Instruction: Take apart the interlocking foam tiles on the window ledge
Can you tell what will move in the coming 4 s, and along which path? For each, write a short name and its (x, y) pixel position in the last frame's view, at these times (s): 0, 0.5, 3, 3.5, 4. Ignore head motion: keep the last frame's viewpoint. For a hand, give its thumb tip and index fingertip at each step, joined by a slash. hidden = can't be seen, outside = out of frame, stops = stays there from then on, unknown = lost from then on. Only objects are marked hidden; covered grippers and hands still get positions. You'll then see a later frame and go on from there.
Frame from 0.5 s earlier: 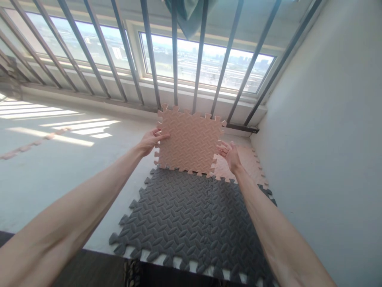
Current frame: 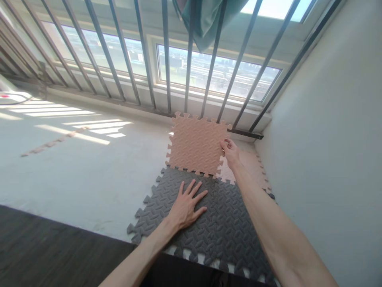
pink foam tile: (198, 145) (184, 134) (100, 172) stops
pink foam tile: (248, 165) (248, 165) (248, 165) (254, 158) (257, 156)
left hand: (206, 211)/(210, 193) (206, 210)/(209, 193) (229, 156)/(222, 161) (236, 154)/(230, 150) (237, 150)/(231, 146)
right hand: (220, 141)/(223, 141) (209, 123)/(211, 122) (233, 221)/(239, 204) stops

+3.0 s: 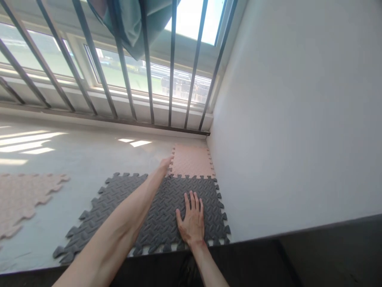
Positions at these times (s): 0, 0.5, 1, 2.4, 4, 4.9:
pink foam tile: (192, 160) (195, 152) (195, 151) (87, 268) outside outside
left hand: (177, 154)/(174, 159) (182, 151)/(177, 149) (180, 148)/(176, 145) outside outside (90, 193)/(89, 192)
right hand: (178, 209)/(186, 193) (178, 210)/(186, 193) (179, 210)/(186, 193) (143, 260)/(151, 239) outside (170, 230)/(174, 211)

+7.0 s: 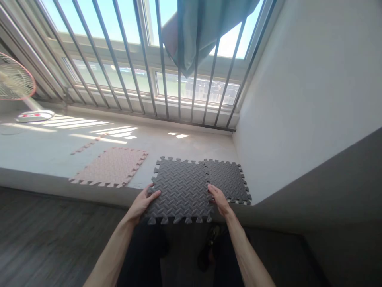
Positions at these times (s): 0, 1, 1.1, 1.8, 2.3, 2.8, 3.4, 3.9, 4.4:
dark gray foam tile: (180, 190) (115, 163) (104, 162) (106, 167) (109, 167) stops
dark gray foam tile: (227, 180) (227, 180) (227, 180) (227, 180) (227, 180) (227, 180) (216, 190) (212, 192) (200, 187)
left hand: (160, 191)/(158, 183) (113, 180)/(110, 179) (104, 177)/(100, 175) (104, 176)/(99, 181) (146, 188)/(143, 187) (205, 196)/(198, 187) (191, 206)/(189, 204) (207, 209)/(203, 207) (194, 203)/(186, 199)
right hand: (209, 185)/(206, 184) (200, 232)/(197, 229) (199, 242)/(196, 239) (197, 247)/(195, 245) (212, 221)/(208, 220) (242, 209)/(250, 202) (245, 208)/(242, 207) (236, 216)/(232, 211) (224, 217)/(218, 210)

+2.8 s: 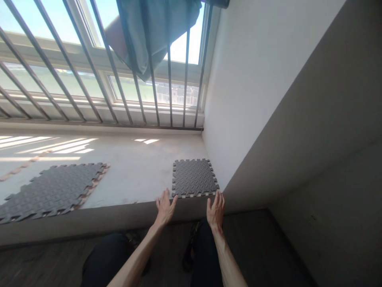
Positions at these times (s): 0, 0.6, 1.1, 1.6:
dark gray foam tile: (195, 177) (188, 188) (183, 191) (170, 189)
left hand: (176, 197)/(169, 189) (162, 211)/(160, 209) (177, 209)/(173, 208) (160, 206)/(154, 204)
right hand: (210, 199)/(217, 191) (212, 197)/(212, 198) (203, 207)/(202, 204) (192, 212)/(189, 206)

